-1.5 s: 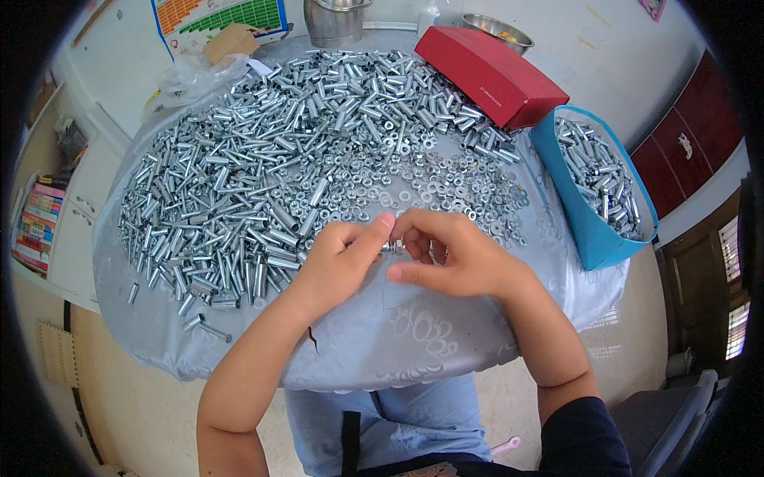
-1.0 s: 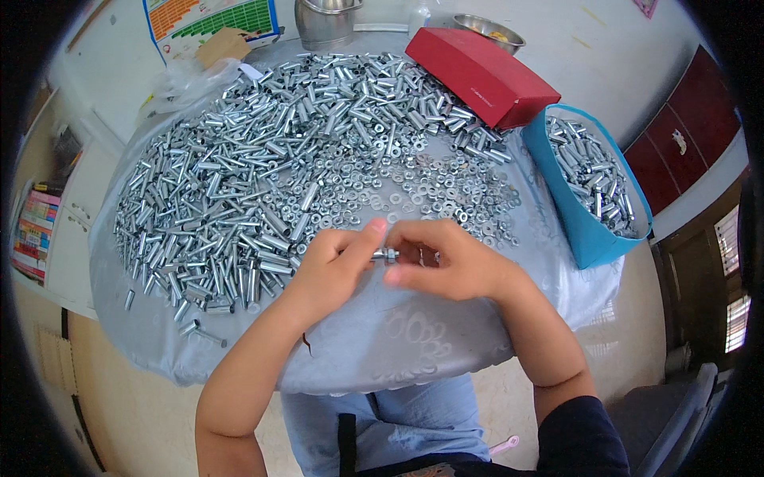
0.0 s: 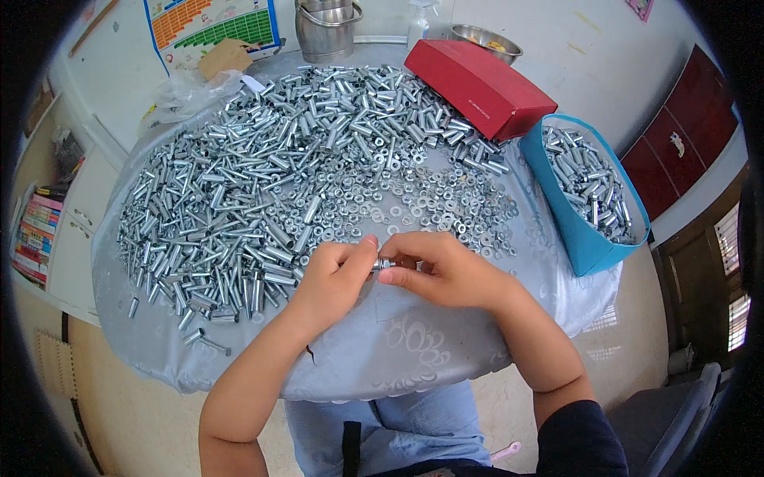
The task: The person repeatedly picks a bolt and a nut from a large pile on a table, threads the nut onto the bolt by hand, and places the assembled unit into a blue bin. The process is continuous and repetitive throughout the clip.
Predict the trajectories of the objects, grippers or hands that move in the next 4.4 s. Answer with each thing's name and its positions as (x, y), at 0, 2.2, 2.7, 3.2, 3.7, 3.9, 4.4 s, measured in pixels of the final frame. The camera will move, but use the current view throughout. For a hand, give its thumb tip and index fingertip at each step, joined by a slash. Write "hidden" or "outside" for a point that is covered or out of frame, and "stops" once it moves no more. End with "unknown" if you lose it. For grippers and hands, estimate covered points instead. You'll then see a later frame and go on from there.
silver metal sleeve: hidden (472, 164) (486, 146) (504, 137) (414, 200) (400, 222) (384, 248)
silver bolt: hidden hidden (265, 207) (303, 211) (359, 218) (379, 227) (370, 256)
left hand: (371, 240)/(358, 287) (234, 174)/(231, 168) (264, 215)/(260, 204) (255, 197)/(248, 190) (354, 211)/(365, 224) (373, 225)/(380, 237) (370, 218)/(383, 249)
right hand: (384, 273)/(389, 268) (478, 169)/(482, 167) (494, 154)/(494, 150) (516, 147)/(507, 146) (436, 203)/(431, 191) (421, 223)/(416, 208) (403, 251)/(397, 232)

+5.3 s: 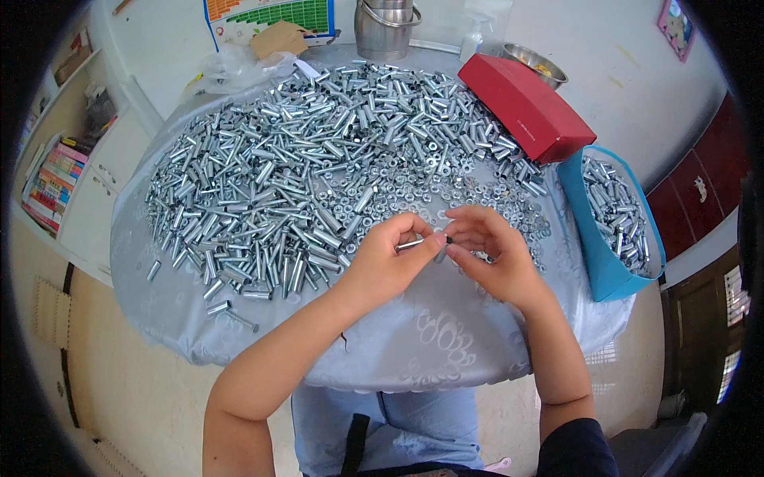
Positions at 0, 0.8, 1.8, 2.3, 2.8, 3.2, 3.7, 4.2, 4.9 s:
silver bolt: (444, 240) (455, 258) (441, 234) (434, 241) (437, 239) (440, 244) (445, 253) (461, 278) hidden
flat silver washer: hidden hidden hidden hidden hidden hidden (498, 297) (470, 281) (471, 280)
left hand: (441, 240)/(436, 241) (449, 242)/(453, 261) (435, 228)/(438, 251) (427, 238)/(430, 250) (428, 241)/(432, 249) (434, 244)/(435, 252) (443, 254)/(440, 262) (459, 283)/(458, 287) (464, 273)/(464, 281)
right hand: (453, 253)/(450, 213) (438, 271)/(440, 229) (497, 251)/(495, 236) (473, 270)/(468, 254) (462, 271)/(466, 253) (479, 264)/(482, 248) (509, 306)/(511, 293) (476, 288)/(477, 278) (453, 290)/(459, 270)

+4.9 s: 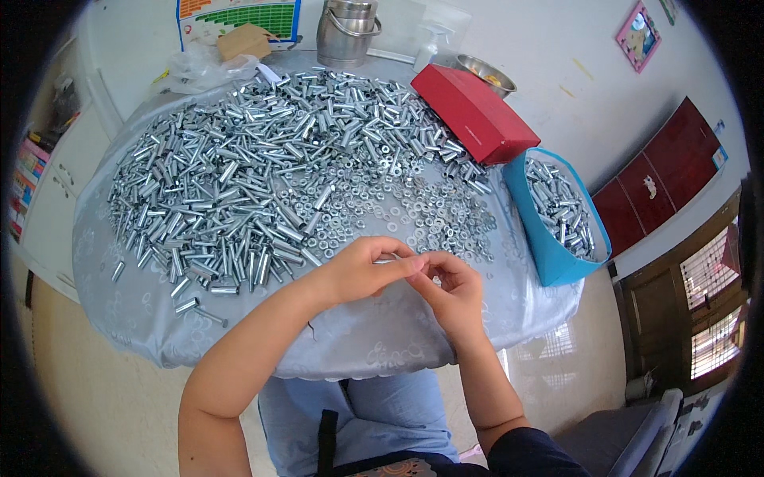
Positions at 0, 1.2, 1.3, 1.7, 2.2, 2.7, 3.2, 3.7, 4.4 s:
small silver lock washer: hidden (450, 283) (451, 282) (452, 279) (415, 270) (414, 260) (417, 272) hidden hidden
right hand: (408, 277)/(412, 259) (455, 287)/(460, 283) (457, 286)/(461, 283) (457, 284)/(461, 279) (419, 276)/(424, 270) (413, 272)/(423, 264) (418, 280)/(429, 259) (462, 267)/(471, 246) (466, 283)/(474, 269)

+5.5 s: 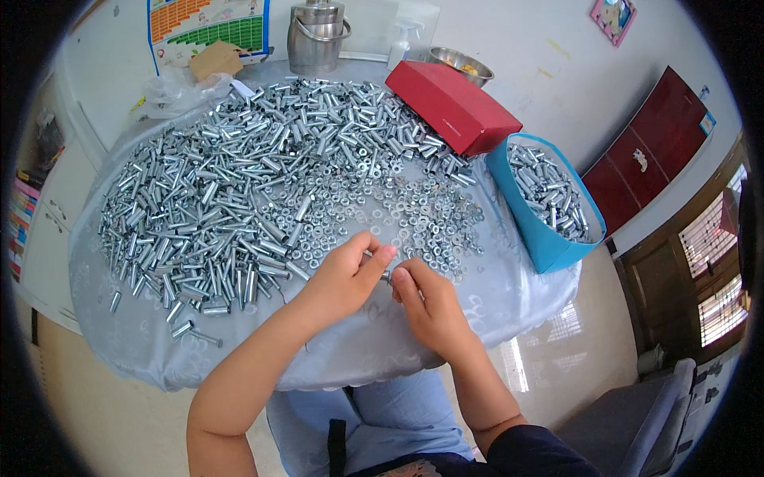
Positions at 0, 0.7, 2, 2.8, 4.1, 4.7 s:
silver metal sleeve: hidden (354, 242) (355, 249) (354, 248) (544, 150) hidden
silver bolt: (384, 274) (359, 241) (361, 249) (360, 246) (546, 155) hidden
flat silver washer: hidden (361, 242) (363, 249) (362, 246) (547, 162) hidden
silver hex nut: (390, 277) (366, 240) (368, 249) (367, 245) (548, 165) hidden
left hand: (390, 253)/(383, 263) (354, 217)/(353, 235) (357, 220)/(352, 243) (357, 219)/(353, 242) (340, 208)/(343, 219) (319, 197)/(328, 207)
right hand: (397, 274)/(397, 289) (373, 257)/(369, 222) (382, 277)/(376, 254) (389, 264)/(375, 245) (553, 163)/(537, 158) (493, 158)/(486, 164)

